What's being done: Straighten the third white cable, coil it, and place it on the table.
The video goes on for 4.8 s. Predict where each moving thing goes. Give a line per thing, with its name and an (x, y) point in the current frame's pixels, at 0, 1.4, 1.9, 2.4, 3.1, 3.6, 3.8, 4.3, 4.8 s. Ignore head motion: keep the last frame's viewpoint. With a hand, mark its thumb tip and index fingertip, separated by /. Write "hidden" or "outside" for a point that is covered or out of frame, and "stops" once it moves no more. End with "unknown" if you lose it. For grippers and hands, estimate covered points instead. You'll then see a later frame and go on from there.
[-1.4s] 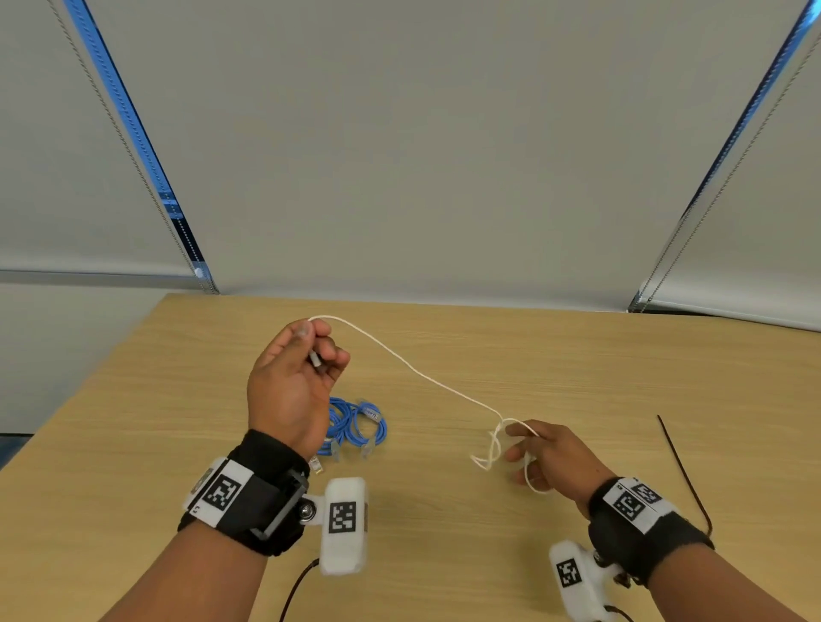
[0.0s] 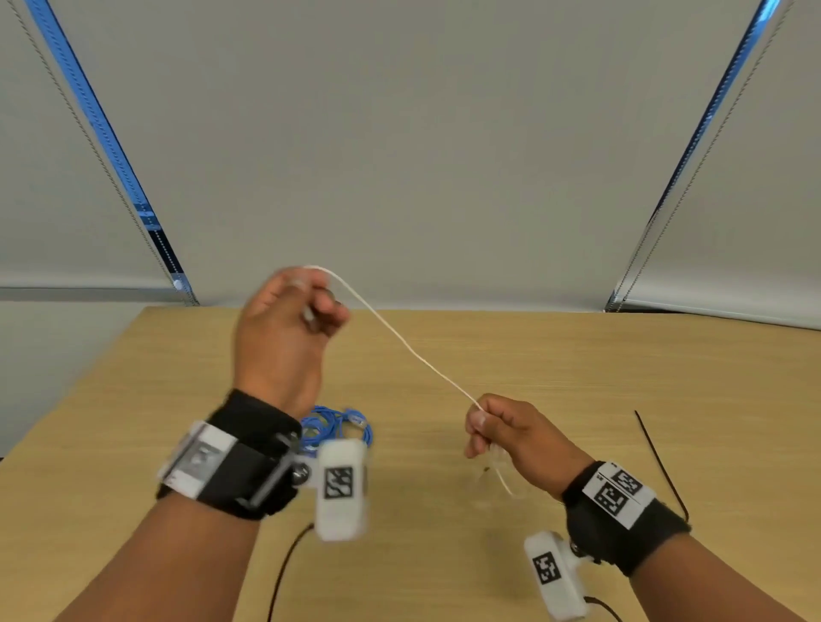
white USB cable: (413, 351) (431, 385) (388, 350) (393, 380) (489, 412) (452, 368) (418, 400) (471, 379) (434, 345)
left hand: (308, 284)/(326, 286) (423, 369)/(422, 379) (341, 314)/(345, 330) (348, 321)/(340, 318) (484, 418)/(475, 425) (393, 333)/(404, 349) (362, 309)/(384, 311) (438, 383)/(448, 416) (416, 322)/(427, 349)
right hand: (472, 412)/(471, 433) (463, 391)/(460, 377) (490, 425)/(496, 442) (525, 420)/(520, 435) (509, 388)/(511, 403) (451, 420)/(448, 440) (424, 466)/(420, 488) (460, 377)/(455, 401) (469, 382)/(451, 386)

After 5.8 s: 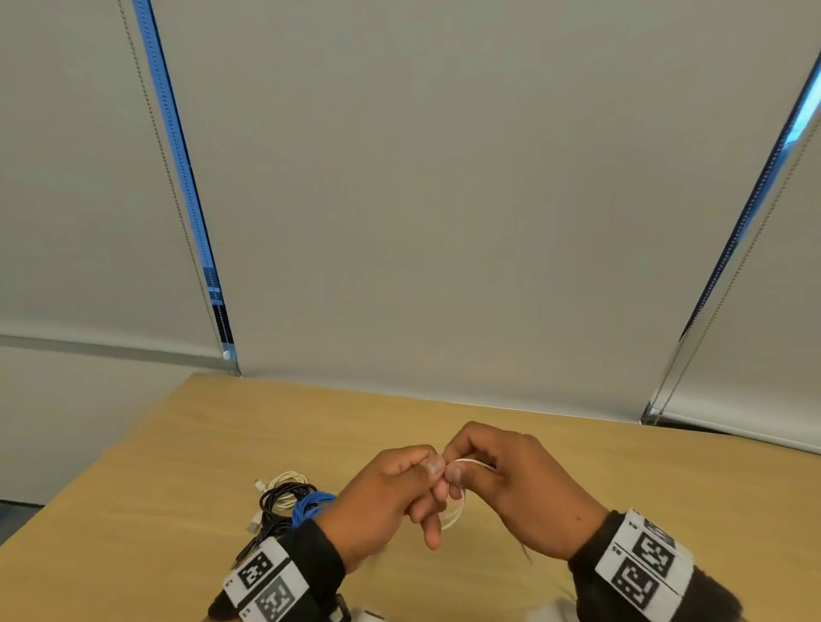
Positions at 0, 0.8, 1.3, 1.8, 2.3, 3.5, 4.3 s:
white USB cable: (455, 494) (413, 476) (458, 486) (435, 500) (401, 461) (425, 523) (421, 488)
left hand: (441, 457)/(444, 496) (407, 431)/(414, 449) (434, 492)/(449, 515) (413, 483)/(422, 505) (381, 448)/(393, 458) (419, 503)/(429, 515) (409, 480)/(427, 479)
right hand: (450, 466)/(445, 470) (426, 519)/(407, 512) (447, 484)/(444, 485) (440, 473)/(430, 484) (424, 522)/(406, 523) (444, 489)/(445, 495) (429, 507)/(420, 503)

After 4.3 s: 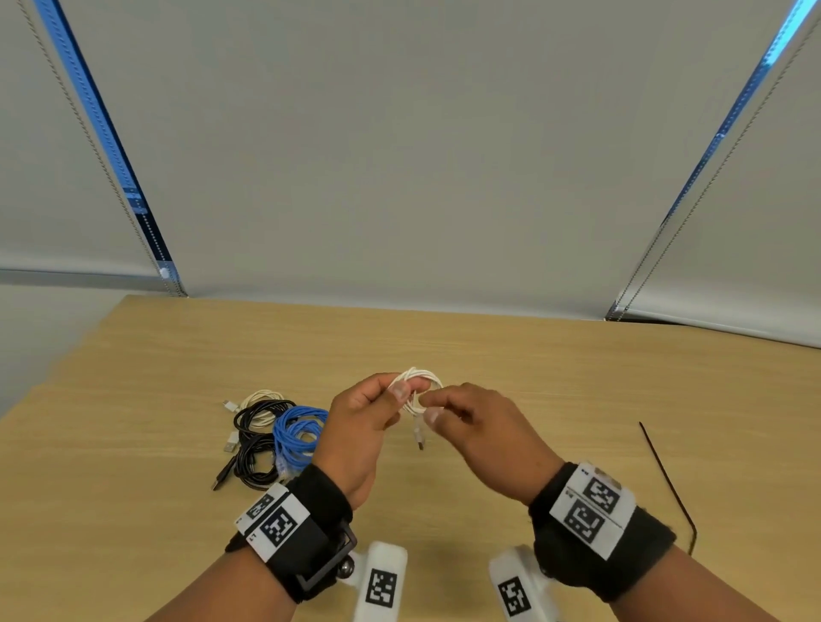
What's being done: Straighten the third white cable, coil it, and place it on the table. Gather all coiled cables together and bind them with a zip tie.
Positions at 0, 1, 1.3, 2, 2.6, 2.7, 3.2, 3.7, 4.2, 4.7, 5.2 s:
white USB cable: (418, 390) (423, 417) (422, 419) (421, 451) (383, 446) (371, 450) (280, 494) (248, 523) (294, 562) (253, 609) (222, 530)
large blue network cable coil: (299, 435) (299, 435) (299, 435) (299, 435) (299, 435) (299, 435) (291, 436) (260, 488) (319, 513) (273, 552) (227, 499)
small blue network cable coil: (347, 431) (347, 431) (347, 431) (347, 431) (347, 431) (347, 431) (347, 431) (347, 431) (347, 431) (344, 437) (363, 451)
left hand: (405, 383)/(423, 380) (407, 403)/(420, 411) (404, 403)/(408, 413) (405, 438)/(405, 450) (376, 431)/(378, 441) (371, 432)/(360, 444) (280, 483)/(279, 484) (242, 497)/(266, 486) (316, 508)/(328, 503) (271, 544)/(282, 540) (252, 484)/(264, 481)
right hand: (428, 407)/(416, 405) (449, 408)/(445, 413) (446, 410)/(442, 407) (435, 445)/(445, 444) (404, 441)/(403, 442) (392, 444)/(393, 445) (315, 451)/(307, 438) (307, 498)/(293, 488) (360, 515)/(336, 510) (339, 470)/(358, 457) (370, 468)/(389, 472)

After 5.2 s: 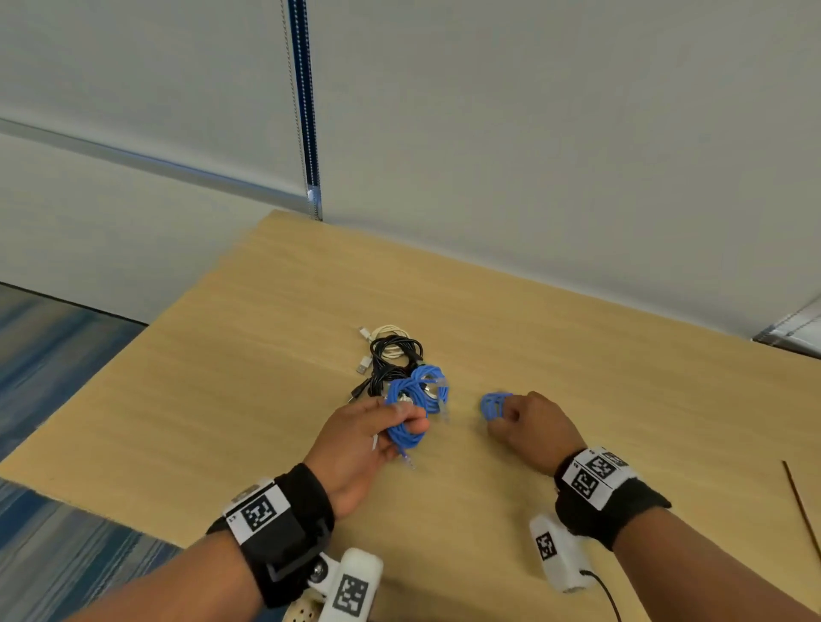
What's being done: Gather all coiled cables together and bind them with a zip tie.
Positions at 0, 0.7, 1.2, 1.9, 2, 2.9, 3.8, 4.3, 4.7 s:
large blue network cable coil: (404, 417) (429, 443) (365, 418) (406, 435) (406, 436) (362, 418) (406, 417) (322, 406) (311, 403)
small blue network cable coil: (495, 407) (425, 422) (368, 409) (405, 429) (406, 429) (369, 413) (406, 410) (331, 402) (320, 400)
small blue network cable coil: (428, 387) (428, 387) (426, 387) (418, 428) (418, 428) (385, 414) (418, 410) (343, 399) (331, 397)
black USB cable coil: (381, 383) (381, 383) (381, 383) (381, 383) (381, 383) (425, 427) (435, 438) (368, 423) (355, 416)
left hand: (405, 408)/(413, 409) (423, 434)/(438, 433) (367, 410)/(379, 415) (421, 428)/(426, 421) (415, 427)/(424, 423) (377, 418)/(386, 415) (439, 429)/(432, 417) (358, 418)/(355, 406) (341, 411)/(337, 399)
right hand: (493, 424)/(516, 433) (451, 414)/(469, 429) (427, 393)/(435, 401) (424, 451)/(420, 445) (422, 449)/(420, 443) (427, 409)/(418, 400) (434, 415)/(433, 402) (393, 362)/(387, 358) (401, 369)/(401, 364)

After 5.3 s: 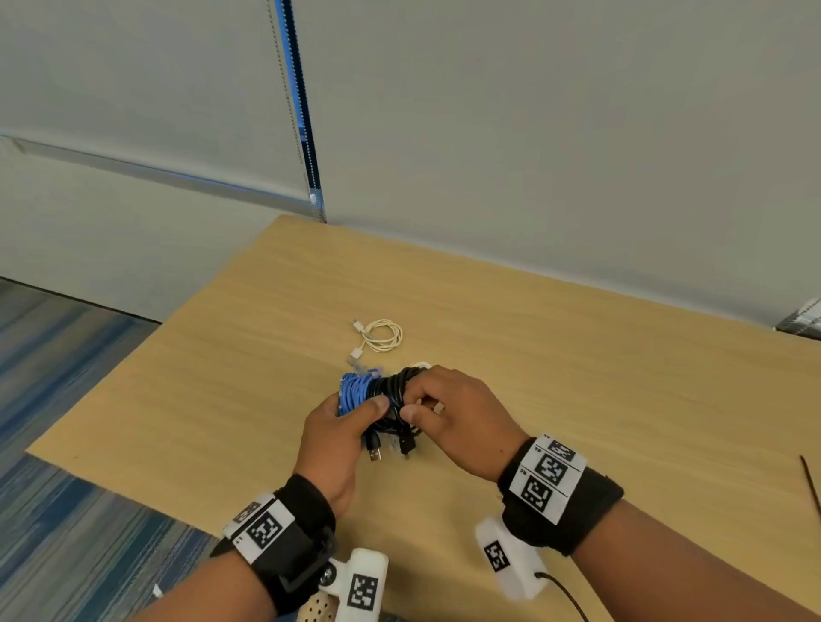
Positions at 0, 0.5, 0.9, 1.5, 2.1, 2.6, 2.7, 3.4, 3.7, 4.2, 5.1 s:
large blue network cable coil: (349, 394) (356, 419) (360, 412) (368, 396) (366, 399) (341, 410) (326, 402) (264, 389) (325, 383) (384, 402) (290, 388)
small blue network cable coil: (358, 390) (365, 412) (369, 411) (377, 397) (376, 398) (351, 407) (336, 399) (273, 386) (335, 382) (394, 401) (300, 388)
small blue network cable coil: (367, 387) (375, 409) (378, 411) (386, 396) (385, 396) (360, 406) (345, 398) (282, 383) (344, 381) (403, 401) (309, 387)
black USB cable coil: (381, 404) (389, 424) (390, 423) (393, 412) (394, 410) (372, 421) (359, 414) (301, 393) (359, 394) (416, 419) (324, 390)
black cable coil: (405, 400) (407, 415) (407, 417) (413, 407) (412, 402) (383, 407) (370, 398) (314, 380) (368, 379) (425, 397) (338, 375)
cream USB cable coil: (381, 335) (381, 335) (381, 335) (381, 335) (381, 335) (381, 335) (381, 335) (381, 334) (384, 383) (430, 397) (355, 389)
white USB cable: (422, 367) (422, 367) (422, 367) (422, 367) (422, 367) (422, 367) (422, 367) (422, 367) hidden hidden (408, 395)
left hand: (379, 401)/(381, 387) (373, 427)/(383, 411) (343, 396)/(377, 391) (356, 377)/(367, 384) (362, 382)/(388, 376) (381, 427)/(393, 414) (369, 418)/(379, 408) (307, 391)/(316, 385) (367, 393)/(375, 388) (429, 422)/(433, 413) (337, 399)/(342, 394)
right hand: (404, 410)/(406, 408) (406, 431)/(407, 430) (406, 424)/(415, 434) (411, 417)/(420, 429) (408, 422)/(418, 423) (382, 442)/(393, 435) (374, 429)/(383, 429) (386, 355)/(378, 341) (398, 384)/(389, 396) (436, 417)/(443, 405) (429, 392)/(421, 396)

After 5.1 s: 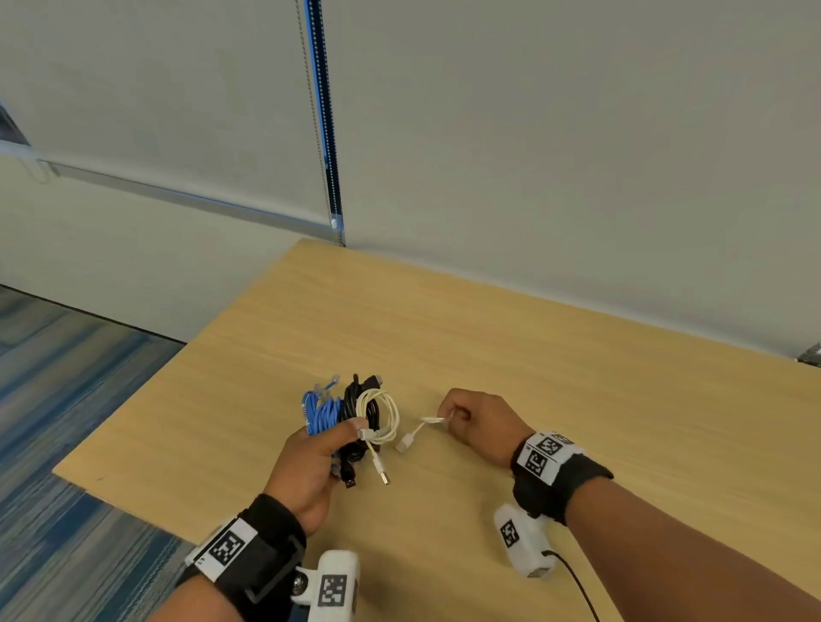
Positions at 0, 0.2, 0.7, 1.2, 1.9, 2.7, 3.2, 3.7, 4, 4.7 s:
large blue network cable coil: (316, 414) (347, 408) (425, 409) (447, 412) (568, 443) (539, 431) (482, 414) (503, 421) (511, 421) (519, 449)
small blue network cable coil: (325, 414) (357, 409) (435, 412) (456, 413) (577, 449) (549, 435) (492, 418) (513, 428) (521, 428) (531, 455)
small blue network cable coil: (333, 413) (366, 408) (443, 413) (465, 413) (586, 454) (557, 438) (500, 420) (523, 432) (532, 432) (542, 458)
black USB cable coil: (349, 417) (381, 416) (457, 420) (477, 422) (598, 465) (571, 447) (513, 428) (535, 437) (546, 437) (553, 465)
black cable coil: (363, 403) (394, 400) (469, 402) (490, 404) (619, 454) (586, 431) (527, 414) (550, 423) (561, 423) (561, 448)
cream USB cable coil: (377, 415) (406, 415) (478, 422) (493, 426) (621, 486) (591, 460) (533, 440) (549, 452) (559, 455) (568, 472)
white USB cable: (430, 423) (436, 401) (494, 427) (511, 444) (651, 496) (623, 469) (557, 447) (572, 458) (581, 460) (587, 476)
black zip tie: outside outside outside outside outside (738, 515) (602, 476) (573, 463) (574, 466) (607, 525)
left hand: (361, 426)/(365, 421) (392, 423)/(392, 421) (474, 434)/(472, 426) (505, 445)/(504, 441) (622, 501)/(606, 485) (593, 472)/(581, 465) (535, 454)/(519, 448) (556, 470)/(535, 455) (566, 472)/(533, 436) (516, 417)/(541, 431)
right hand: (451, 420)/(442, 424) (455, 416)/(447, 412) (487, 428)/(487, 441) (496, 428)/(514, 436) (748, 522)/(724, 517) (735, 519)/(730, 522) (606, 483)/(608, 491) (559, 466)/(557, 468) (574, 475)/(576, 461) (574, 487)/(574, 455)

